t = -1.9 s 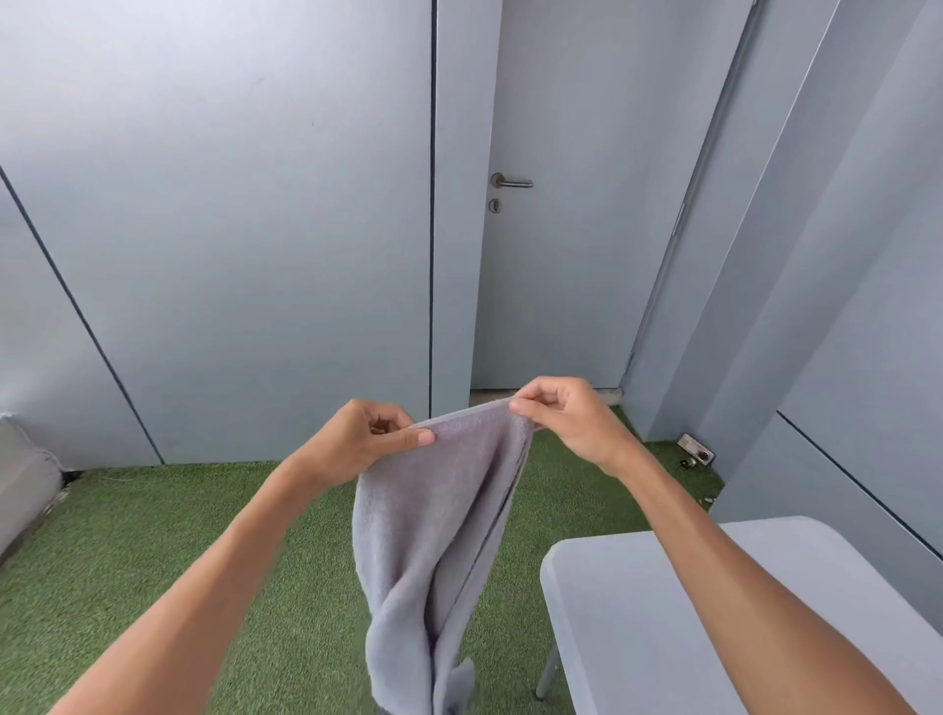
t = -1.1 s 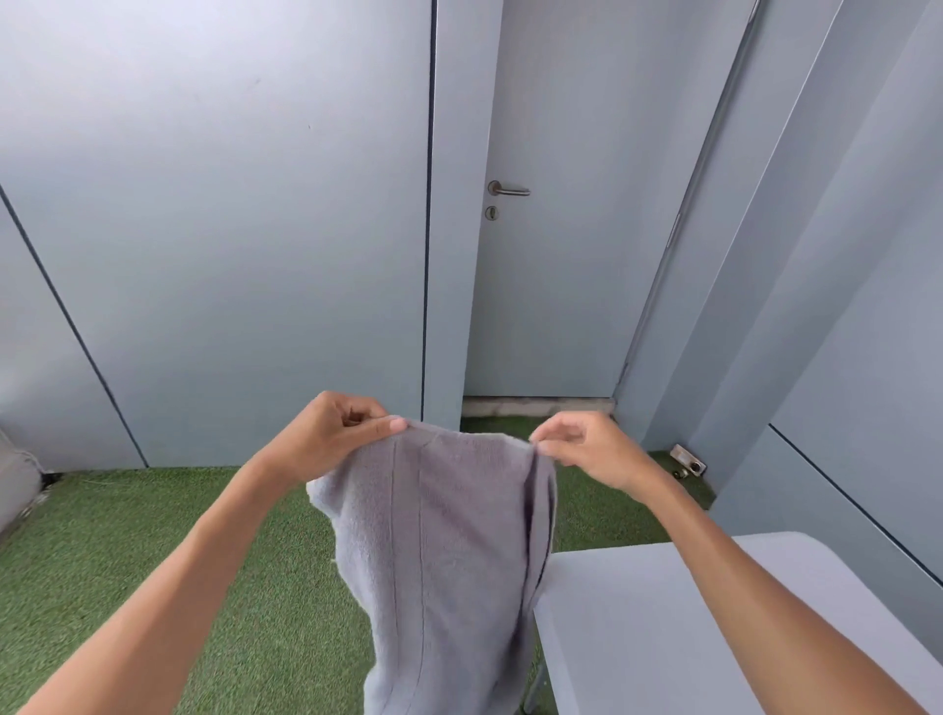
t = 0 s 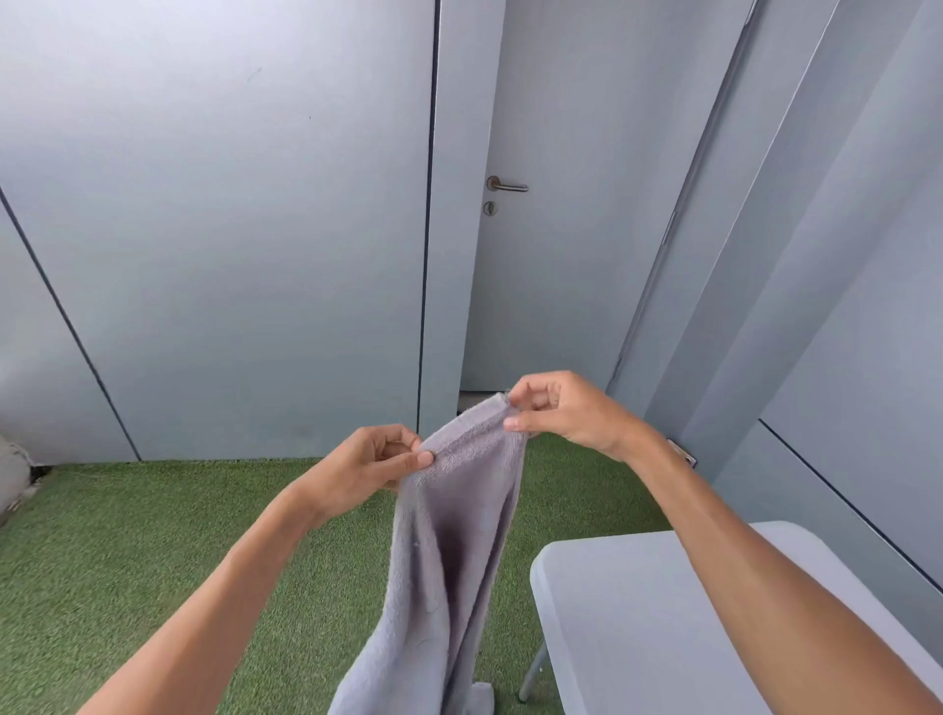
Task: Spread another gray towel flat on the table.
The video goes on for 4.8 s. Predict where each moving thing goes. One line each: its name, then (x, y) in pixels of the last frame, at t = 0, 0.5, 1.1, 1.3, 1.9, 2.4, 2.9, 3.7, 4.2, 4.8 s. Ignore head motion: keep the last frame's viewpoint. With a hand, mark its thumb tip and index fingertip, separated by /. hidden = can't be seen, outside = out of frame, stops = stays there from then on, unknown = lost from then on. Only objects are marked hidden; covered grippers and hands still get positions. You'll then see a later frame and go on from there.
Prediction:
gray towel: (445, 568) (450, 570) (462, 583) (462, 599) (443, 627) (434, 666) (503, 584) (664, 533) (692, 579) outside
left hand: (440, 461)/(429, 469) (414, 474)/(395, 497) (426, 498)/(387, 512) (441, 494)/(395, 506) (416, 544)/(364, 542) (387, 551)/(364, 580) (465, 498)/(462, 526) (552, 553)/(552, 553) (570, 664)/(571, 671) outside
right hand: (503, 428)/(502, 417) (568, 412)/(569, 420) (547, 446)/(558, 445) (523, 488)/(523, 476) (502, 502)/(519, 504) (535, 567)/(515, 529) (615, 457)/(606, 457) (828, 548)/(828, 548) (924, 650)/(921, 644) outside

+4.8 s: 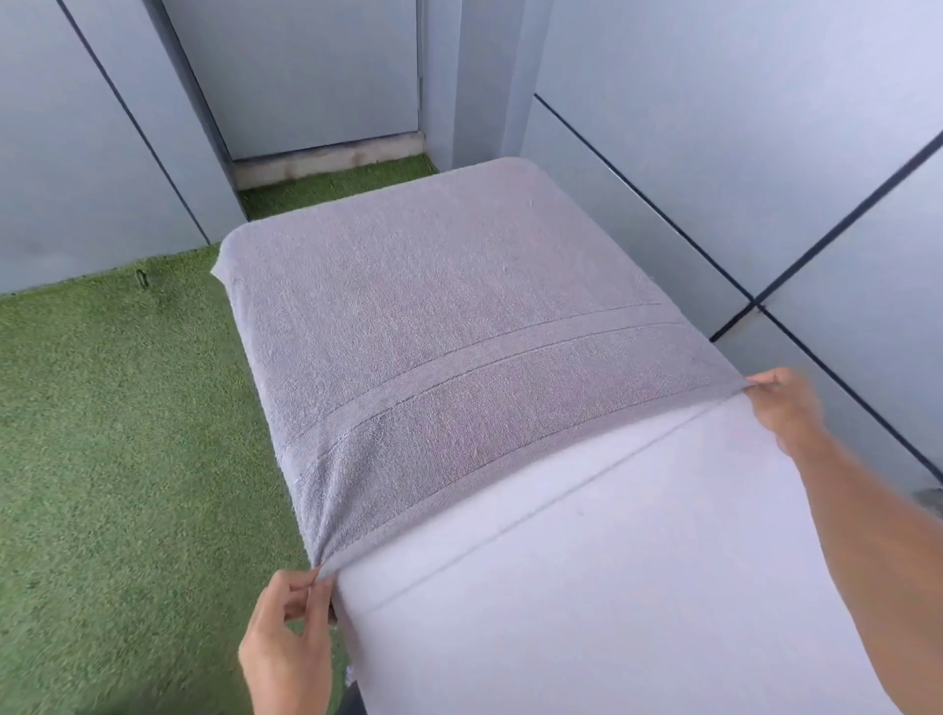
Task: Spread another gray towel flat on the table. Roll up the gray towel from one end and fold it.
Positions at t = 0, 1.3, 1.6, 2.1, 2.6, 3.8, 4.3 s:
gray towel: (449, 324) outside outside outside outside outside outside
left hand: (330, 579)/(324, 594) outside outside outside outside outside outside
right hand: (750, 386)/(748, 383) outside outside outside outside outside outside

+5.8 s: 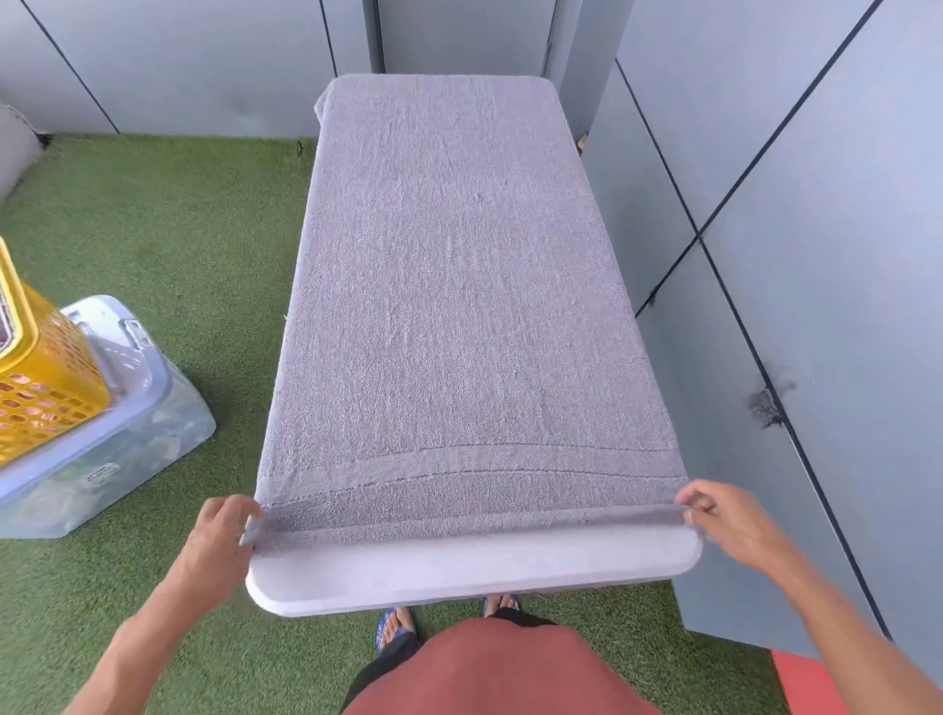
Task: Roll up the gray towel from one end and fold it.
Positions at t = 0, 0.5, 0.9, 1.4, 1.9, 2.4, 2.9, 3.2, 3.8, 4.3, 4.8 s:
left hand: (249, 546)/(262, 524) (243, 579)/(268, 541) (259, 554)/(270, 526) (262, 511)/(271, 505) (256, 545)/(275, 510) (258, 507)/(273, 501) (257, 528)/(280, 500) (266, 513)/(283, 500) (261, 515)/(285, 493) (262, 504)/(274, 497) (259, 514)/(284, 486)
right hand: (688, 521)/(681, 515) (679, 533)/(671, 507) (687, 526)/(678, 503) (680, 495)/(678, 485) (683, 510)/(669, 488) (686, 493)/(673, 481) (681, 497)/(668, 480) (684, 503)/(668, 496) (677, 493)/(661, 473) (673, 489)/(662, 478) (689, 490)/(667, 469)

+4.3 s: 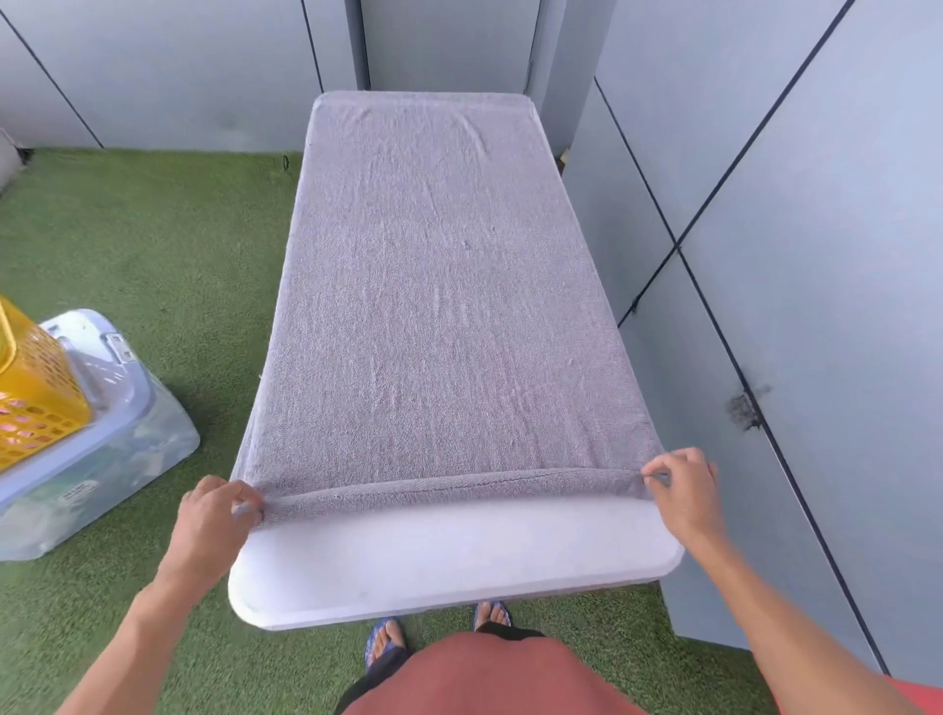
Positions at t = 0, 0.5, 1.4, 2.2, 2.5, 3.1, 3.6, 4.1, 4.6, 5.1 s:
left hand: (246, 516)/(259, 508) (243, 526)/(269, 497) (254, 511)/(275, 488) (258, 523)/(275, 488) (253, 512)/(275, 485) (266, 525)/(279, 487) (250, 480)/(265, 466) (314, 496)/(279, 471) (318, 476)/(303, 456) (195, 436)/(204, 414)
right hand: (655, 492)/(644, 481) (671, 493)/(649, 473) (649, 478)/(637, 463) (637, 495)/(630, 465) (661, 482)/(632, 466) (622, 482)/(620, 450) (633, 451)/(611, 434) (586, 464)/(606, 426) (498, 457)/(516, 422) (262, 436)/(291, 414)

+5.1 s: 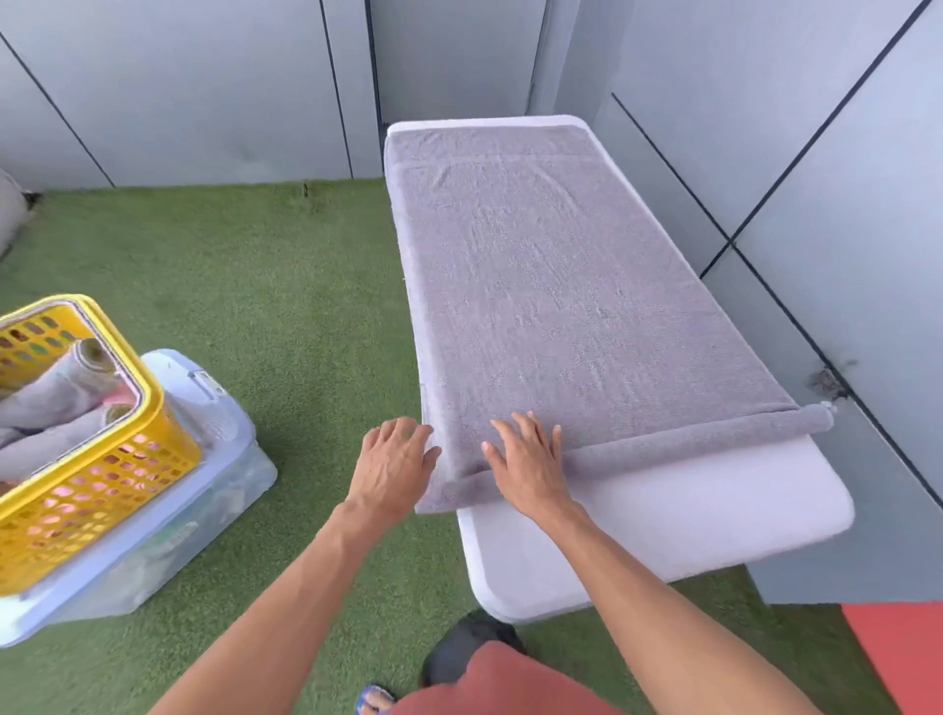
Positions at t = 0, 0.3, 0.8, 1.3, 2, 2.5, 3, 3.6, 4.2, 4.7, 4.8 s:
gray towel: (545, 302) (545, 302) (545, 302) (545, 302) (549, 308) (550, 303) (547, 327) stops
left hand: (435, 448)/(427, 428) (417, 370)/(417, 355) (439, 240)/(446, 237) (493, 160)/(501, 162) (592, 143)/(593, 148) (601, 130)/(604, 132) (589, 171)/(600, 161) (574, 188)/(586, 174) (522, 253)/(532, 244) (499, 362)/(503, 358) (504, 380)/(508, 376)
right hand: (489, 442)/(497, 421) (457, 375)/(470, 360) (473, 269)/(486, 264) (518, 185)/(528, 187) (627, 183)/(624, 185) (642, 181)/(640, 176) (628, 196)/(652, 200) (612, 212)/(640, 214) (565, 276)/(590, 276) (582, 371)/(584, 368) (597, 383)/(594, 380)

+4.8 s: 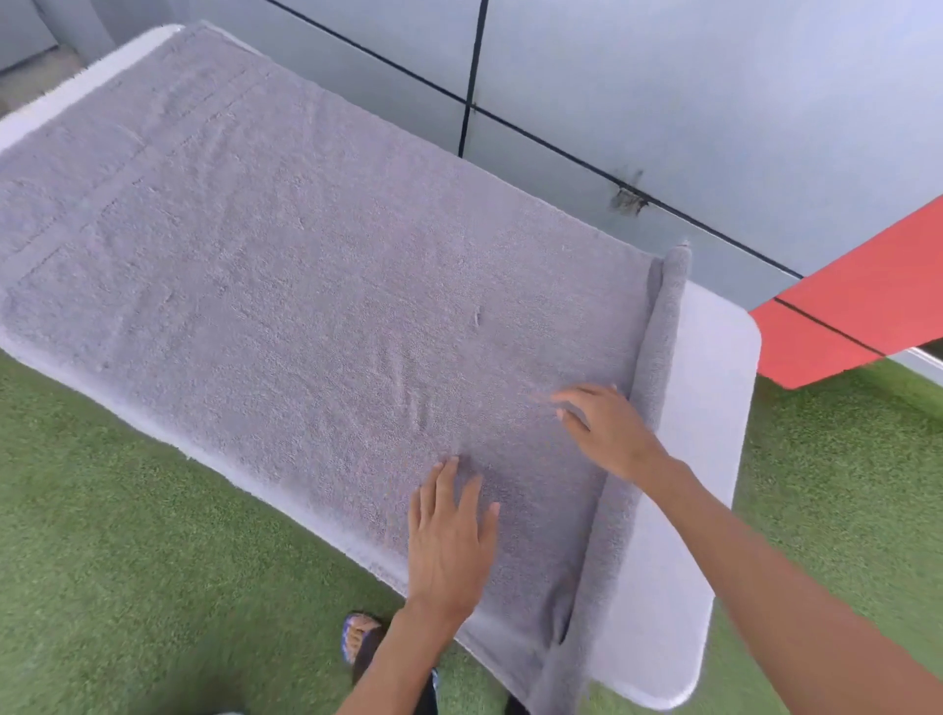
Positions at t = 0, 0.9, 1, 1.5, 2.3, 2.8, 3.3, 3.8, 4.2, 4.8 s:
gray towel: (368, 317) (352, 335) (344, 335) (330, 319) (322, 320) (320, 313) (327, 325) (316, 313) (321, 321) (317, 322)
left hand: (490, 506)/(475, 484) (620, 650)/(594, 624) (607, 653)/(581, 618) (592, 645)/(564, 614) (554, 622)/(533, 592) (570, 614)/(539, 595) (535, 611)/(517, 582) (537, 596)/(508, 562) (523, 594)/(508, 570) (530, 596)/(501, 555)
right hand: (564, 410)/(549, 401) (700, 350)/(667, 326) (696, 348)/(666, 325) (665, 318)/(647, 313) (659, 302)/(651, 288) (659, 305)/(642, 288) (666, 292)/(647, 285) (651, 297)/(631, 280) (651, 283)/(635, 276) (646, 285)/(628, 277)

